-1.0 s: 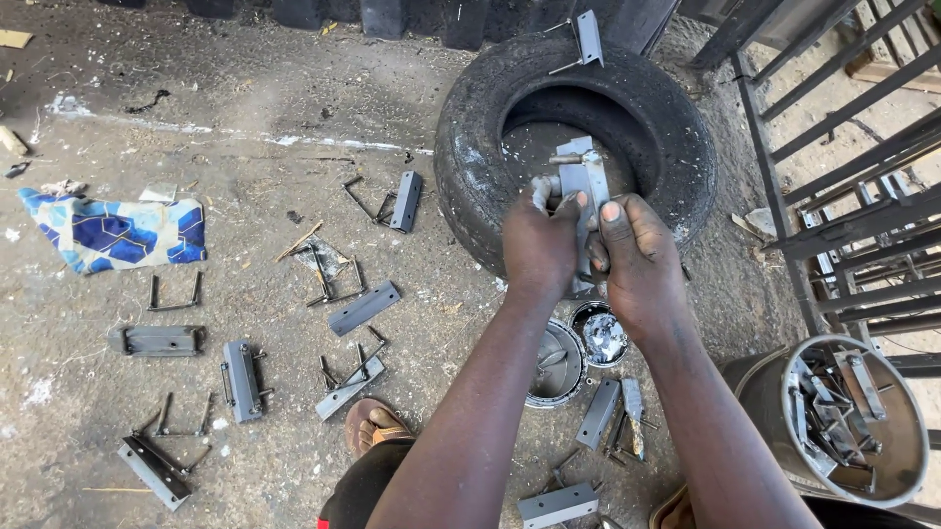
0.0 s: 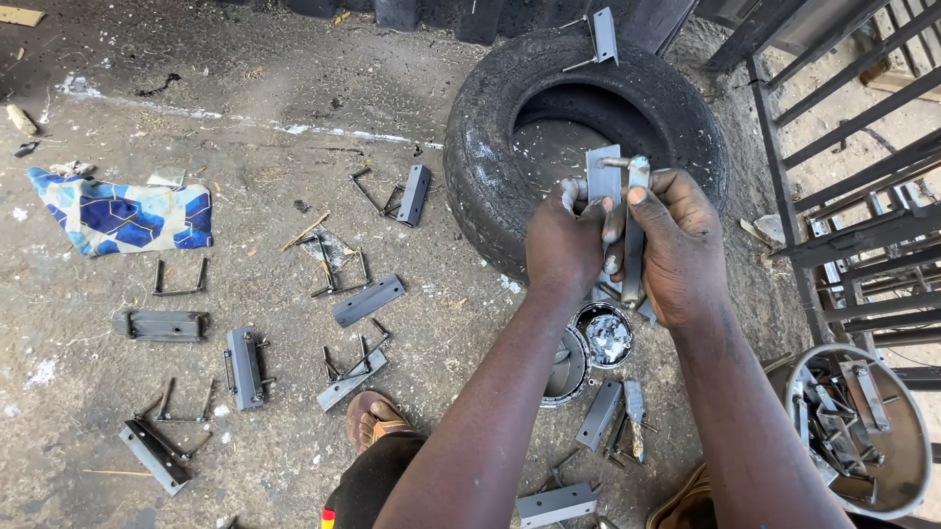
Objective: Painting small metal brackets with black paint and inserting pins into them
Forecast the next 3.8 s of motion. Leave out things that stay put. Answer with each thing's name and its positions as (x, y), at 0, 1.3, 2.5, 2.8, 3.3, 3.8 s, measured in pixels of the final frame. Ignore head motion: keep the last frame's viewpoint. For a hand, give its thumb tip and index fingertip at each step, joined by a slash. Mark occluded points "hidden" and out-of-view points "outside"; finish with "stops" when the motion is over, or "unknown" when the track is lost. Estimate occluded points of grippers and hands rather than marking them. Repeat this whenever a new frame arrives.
grey metal angle bracket: (604, 203) (612, 189) (595, 197) (571, 207) (434, 261) (437, 226)
flat metal bar with two pins: (635, 232) (637, 184) (598, 207) (568, 215) (433, 265) (435, 229)
left hand: (608, 204)/(601, 199) (616, 197)/(612, 194) (584, 186)/(580, 180) (551, 190)/(549, 192) (591, 249)/(564, 245) (599, 300)/(571, 284)
right hand: (635, 186)/(624, 193) (634, 170)/(632, 132) (609, 264)/(645, 214) (563, 258)/(588, 212) (453, 312)/(470, 296) (439, 305)/(460, 289)

